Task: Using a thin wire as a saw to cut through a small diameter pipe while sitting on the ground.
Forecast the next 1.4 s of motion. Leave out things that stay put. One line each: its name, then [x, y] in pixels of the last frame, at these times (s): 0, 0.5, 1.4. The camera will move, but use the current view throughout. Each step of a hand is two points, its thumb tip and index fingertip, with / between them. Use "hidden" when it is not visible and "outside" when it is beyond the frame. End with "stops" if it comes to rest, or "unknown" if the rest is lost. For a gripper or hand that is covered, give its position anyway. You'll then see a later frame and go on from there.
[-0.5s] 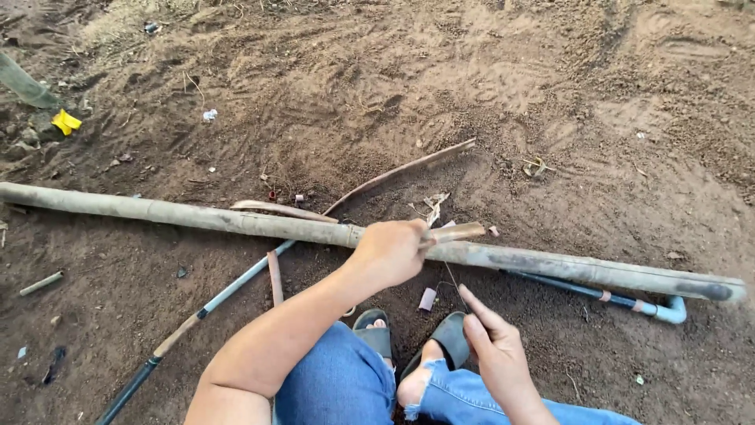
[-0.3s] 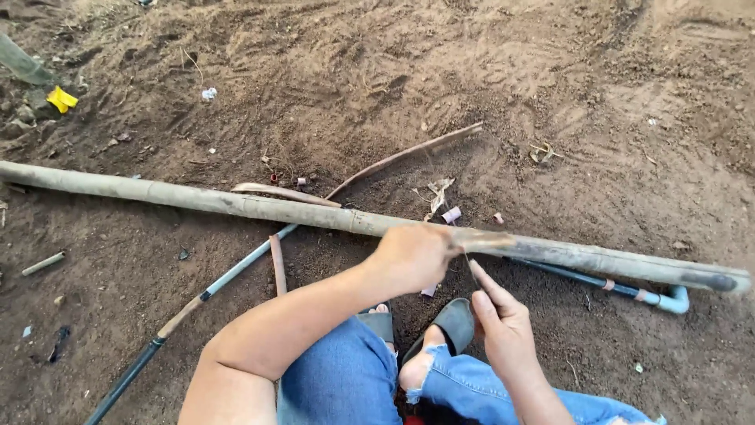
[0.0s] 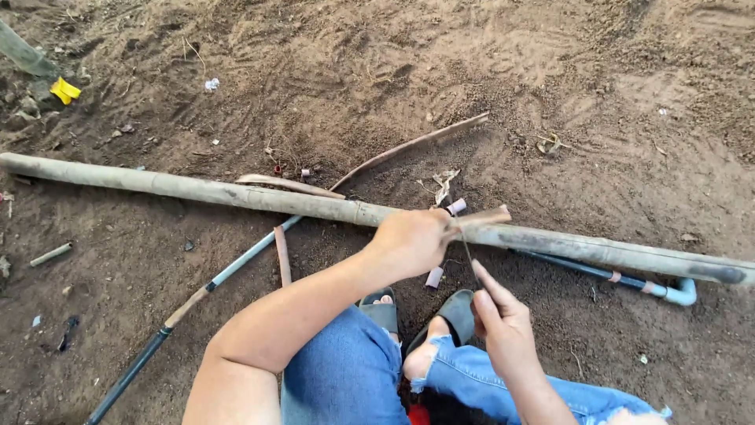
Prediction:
short brownish pipe piece: [474, 221] [391, 206] [410, 245]
thin saw blade with black handle: [471, 260] [506, 257] [484, 282]
left hand: [447, 237]/[432, 235] [391, 231]/[385, 223] [394, 214]/[393, 198]
right hand: [478, 298]/[472, 269] [514, 310]/[522, 295] [649, 365]/[578, 400]

